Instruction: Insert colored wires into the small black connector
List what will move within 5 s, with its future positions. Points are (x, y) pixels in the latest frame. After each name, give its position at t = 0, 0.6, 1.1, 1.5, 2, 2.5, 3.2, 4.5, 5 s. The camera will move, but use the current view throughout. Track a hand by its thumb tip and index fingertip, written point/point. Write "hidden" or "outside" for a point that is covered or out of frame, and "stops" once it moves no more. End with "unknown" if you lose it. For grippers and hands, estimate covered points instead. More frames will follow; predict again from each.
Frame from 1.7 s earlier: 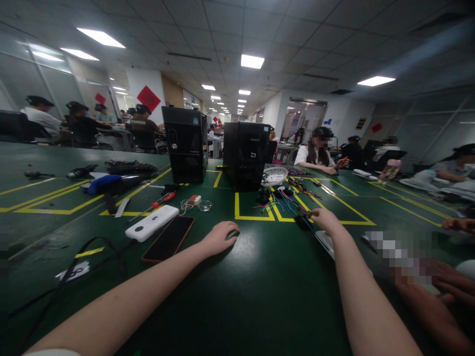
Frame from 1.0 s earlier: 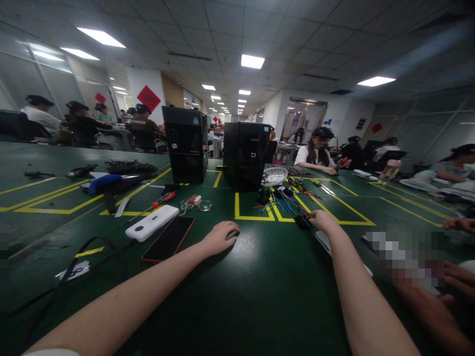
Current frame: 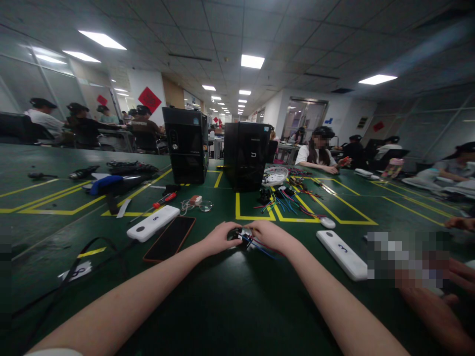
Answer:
small black connector with colored wires: (244, 236) (244, 238) (243, 238) (238, 237) (232, 234) (233, 234) (234, 233) (236, 228) (239, 230)
left hand: (242, 242)/(243, 228) (243, 245)/(242, 234) (242, 245)/(241, 235) (239, 245)/(241, 235) (237, 239)/(236, 232) (237, 238)/(237, 232) (236, 238)/(236, 232) (235, 233)/(233, 225) (236, 235)/(236, 224)
right hand: (252, 231)/(243, 229) (244, 231)/(242, 232) (244, 231)/(240, 231) (234, 241)/(239, 235) (227, 244)/(231, 225) (226, 254)/(233, 225) (240, 235)/(236, 233) (243, 232)/(240, 234) (247, 230)/(244, 228)

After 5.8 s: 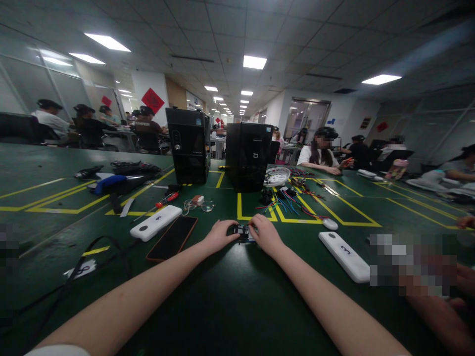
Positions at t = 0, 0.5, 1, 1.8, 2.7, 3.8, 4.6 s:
small black connector with colored wires: (242, 231) (240, 231) (240, 233) (241, 231) (241, 231) (300, 224) (308, 226)
right hand: (251, 226)/(249, 227) (244, 230)/(242, 229) (246, 227)/(245, 228) (255, 248)/(249, 240) (251, 242)/(245, 239) (299, 223)/(303, 223) (310, 215)/(311, 216)

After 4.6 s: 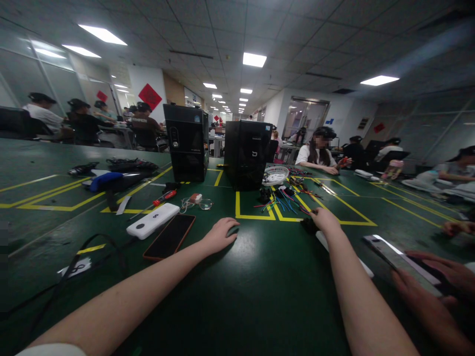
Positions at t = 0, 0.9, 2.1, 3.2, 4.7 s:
small black connector with colored wires: (307, 223) (307, 223) (307, 223) (244, 235) (244, 231)
right hand: (310, 213)/(312, 214) (311, 219)/(308, 217) (318, 218)/(316, 217) (245, 229)/(241, 230) (249, 224)/(250, 226)

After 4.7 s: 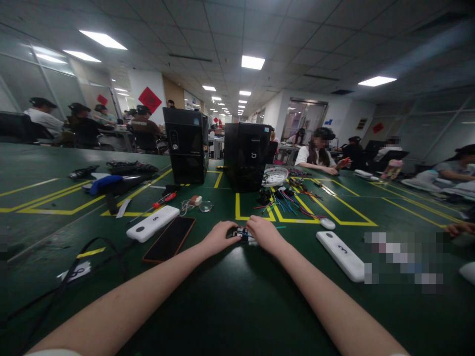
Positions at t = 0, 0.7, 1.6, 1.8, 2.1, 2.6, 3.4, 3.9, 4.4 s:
right hand: (247, 226)/(248, 229) (246, 226)/(247, 229) (244, 229)/(245, 231) (245, 229)/(244, 230) (244, 231)/(245, 233) (246, 235)/(246, 235) (245, 236)/(245, 234) (243, 234)/(241, 231) (241, 235)/(239, 234)

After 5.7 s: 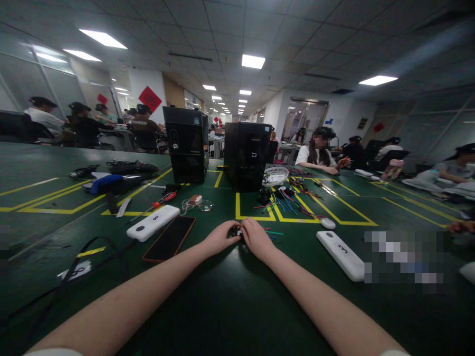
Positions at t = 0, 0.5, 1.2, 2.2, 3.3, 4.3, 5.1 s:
left hand: (239, 238)/(242, 227) (235, 233)/(237, 223) (237, 234)/(241, 226) (236, 235)/(236, 218) (239, 240)/(241, 229) (237, 233)/(237, 224) (239, 236)/(240, 227)
right hand: (242, 228)/(239, 231) (238, 239)/(238, 239) (245, 229)/(243, 229) (243, 238)/(240, 237) (252, 220)/(249, 220) (260, 251)/(256, 249) (246, 230)/(245, 225)

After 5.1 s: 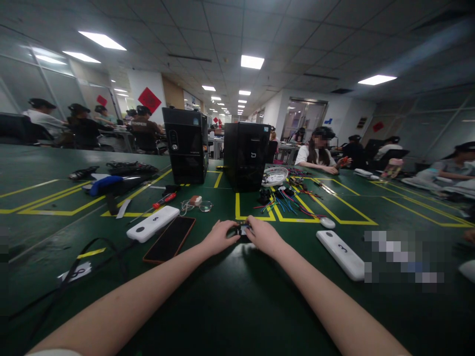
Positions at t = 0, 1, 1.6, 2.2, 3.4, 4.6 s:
small black connector with colored wires: (242, 230) (300, 222) (303, 222) (304, 225) (300, 224) (299, 223)
right hand: (247, 230)/(245, 225) (306, 223)/(304, 222) (303, 216)/(310, 220) (313, 215)/(313, 212) (305, 218)/(303, 216) (303, 219)/(300, 220)

